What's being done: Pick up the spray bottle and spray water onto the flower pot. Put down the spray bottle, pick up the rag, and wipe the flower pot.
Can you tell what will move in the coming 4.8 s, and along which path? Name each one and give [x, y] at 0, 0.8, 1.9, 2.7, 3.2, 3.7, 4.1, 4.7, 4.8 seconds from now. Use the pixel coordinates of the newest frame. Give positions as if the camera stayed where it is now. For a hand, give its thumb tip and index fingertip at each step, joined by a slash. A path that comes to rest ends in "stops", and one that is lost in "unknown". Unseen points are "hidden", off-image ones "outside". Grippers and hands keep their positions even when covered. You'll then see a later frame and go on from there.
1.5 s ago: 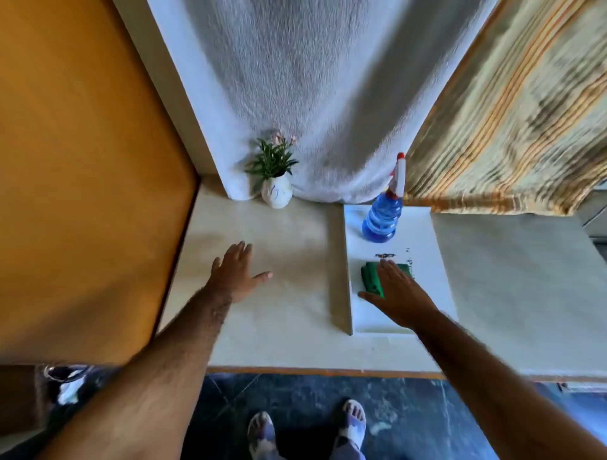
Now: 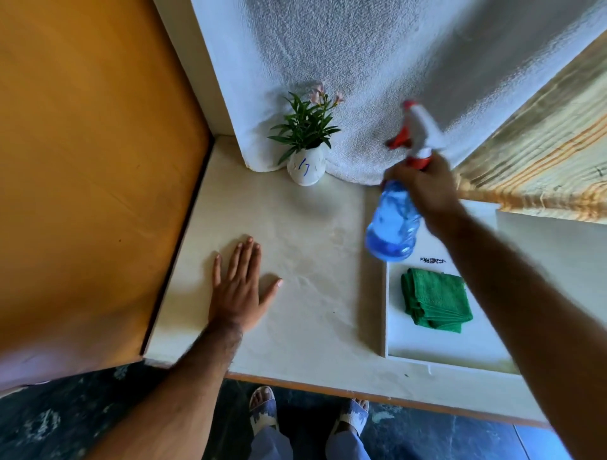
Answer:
blue spray bottle: [399, 201] [332, 241] [456, 190] [445, 205] stops
folded green rag: [436, 299] [436, 299] [436, 299] [436, 299] [433, 295] [420, 277] [309, 192] [295, 191] [292, 193]
right hand: [387, 178]/[388, 173] [305, 198]/[314, 208] [466, 146]/[479, 138] [438, 203]/[476, 183] [415, 316]/[427, 278] [433, 294]/[421, 263] [315, 202]/[301, 186] [301, 199]/[287, 191] [299, 201]/[284, 193]

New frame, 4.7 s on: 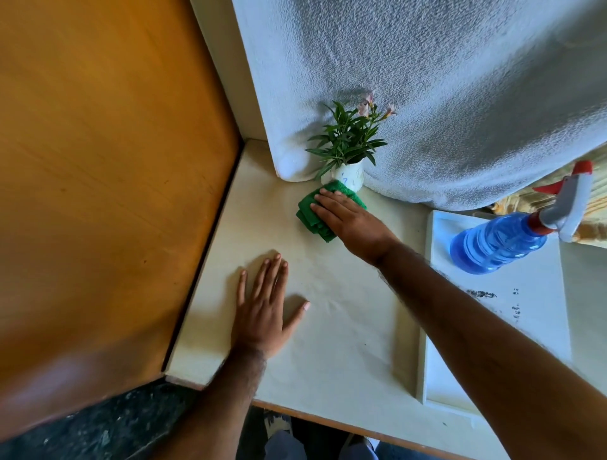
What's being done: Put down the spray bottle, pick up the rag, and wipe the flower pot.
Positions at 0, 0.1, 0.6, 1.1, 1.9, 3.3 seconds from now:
folded green rag: [330, 210] [327, 212] [338, 213] [342, 202] [330, 218] [488, 311]
right hand: [336, 218]/[320, 207] [333, 221]/[317, 209] [348, 219]/[328, 208] [353, 209]/[331, 198] [353, 225]/[319, 213] [496, 339]/[484, 294]

